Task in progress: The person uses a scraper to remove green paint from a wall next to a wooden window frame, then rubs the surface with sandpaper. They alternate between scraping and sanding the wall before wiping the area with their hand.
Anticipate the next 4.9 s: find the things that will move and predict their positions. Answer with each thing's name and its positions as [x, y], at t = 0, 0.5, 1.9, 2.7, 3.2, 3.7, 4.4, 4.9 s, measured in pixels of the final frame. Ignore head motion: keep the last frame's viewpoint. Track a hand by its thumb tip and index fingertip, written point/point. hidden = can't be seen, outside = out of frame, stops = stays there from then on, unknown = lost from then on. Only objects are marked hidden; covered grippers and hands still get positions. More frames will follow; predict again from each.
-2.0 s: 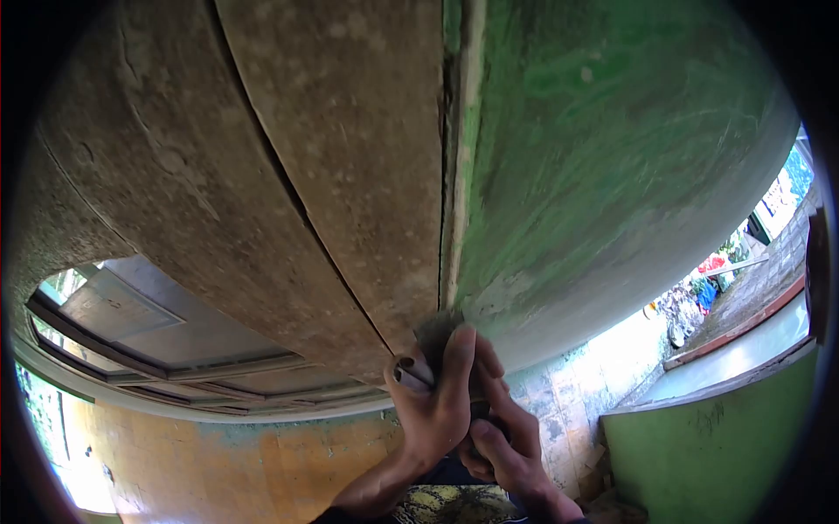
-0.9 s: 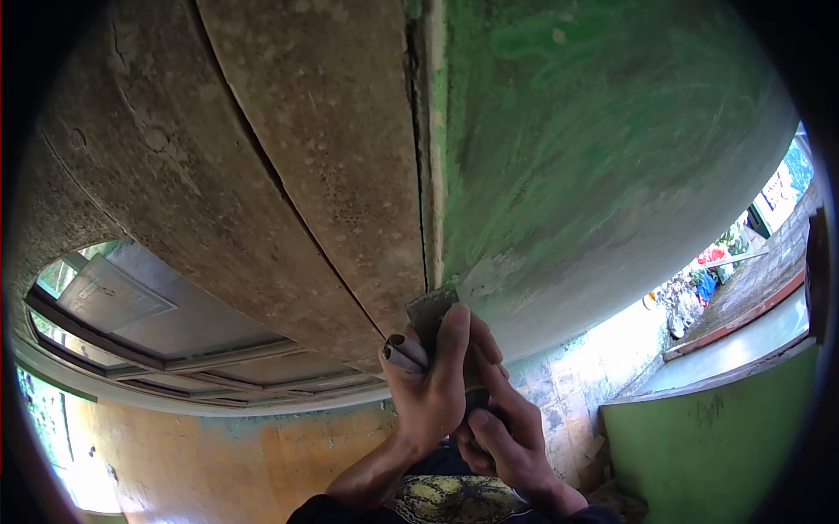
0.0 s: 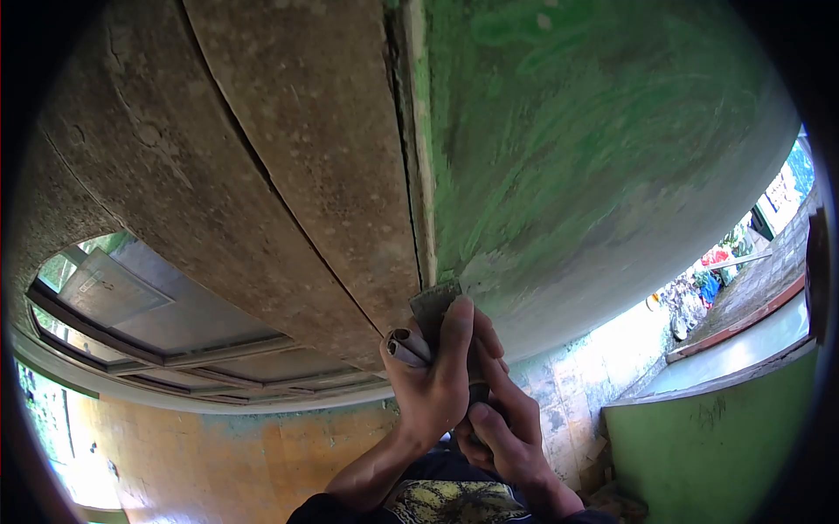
metal scraper with dark handle: [442, 327] [447, 326] [449, 321] [461, 315] [454, 320] stops
rolled piece of sandpaper: [408, 347] [413, 345] [412, 343] [428, 327] [421, 337] stops
left hand: [460, 301]/[484, 341] [464, 299]/[489, 339] [468, 291]/[495, 335] [484, 284]/[506, 332] [472, 287]/[499, 331] [465, 288]/[492, 332] [466, 285]/[484, 323] [471, 277]/[492, 324]
right hand: [476, 409]/[469, 346] [483, 409]/[473, 345] [484, 413]/[476, 344] [492, 406]/[489, 332] [493, 404]/[486, 335] [485, 410]/[476, 344] [481, 409]/[475, 340] [484, 404]/[483, 329]

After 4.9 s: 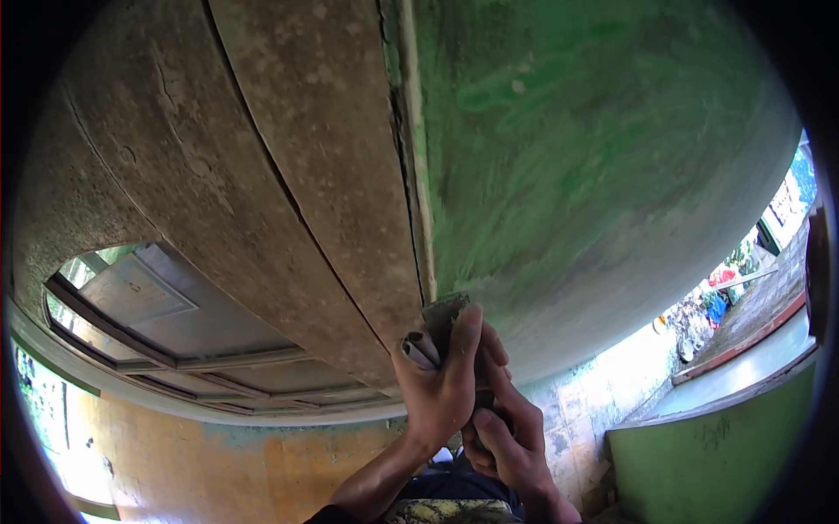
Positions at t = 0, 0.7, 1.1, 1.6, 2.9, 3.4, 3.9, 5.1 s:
left hand: [472, 296]/[491, 339] [473, 313]/[503, 348] [481, 302]/[503, 335] [475, 314]/[496, 343] [477, 310]/[490, 338] [477, 310]/[490, 338] [478, 309]/[498, 344] [484, 296]/[505, 337]

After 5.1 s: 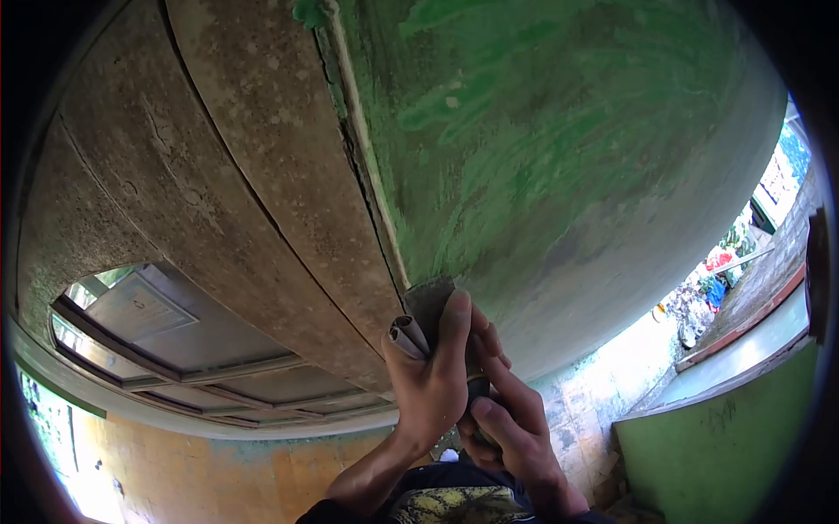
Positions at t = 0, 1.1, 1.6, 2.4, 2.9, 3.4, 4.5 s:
metal scraper with dark handle: [439, 327] [535, 423] [476, 405] [451, 368] [449, 360] [450, 355] [458, 356]
rolled piece of sandpaper: [408, 337] [384, 453] [412, 420] [402, 389] [411, 369] [404, 357] [411, 356]
left hand: [455, 292]/[479, 330] [391, 445]/[385, 459] [423, 405]/[425, 406] [418, 358]/[414, 347] [430, 333]/[453, 355] [429, 322]/[452, 353] [436, 319]/[464, 348]
right hand: [478, 406]/[468, 345] [542, 431]/[538, 414] [493, 433]/[476, 398] [465, 415]/[456, 352] [454, 423]/[446, 368] [445, 431]/[442, 369] [464, 425]/[457, 360]

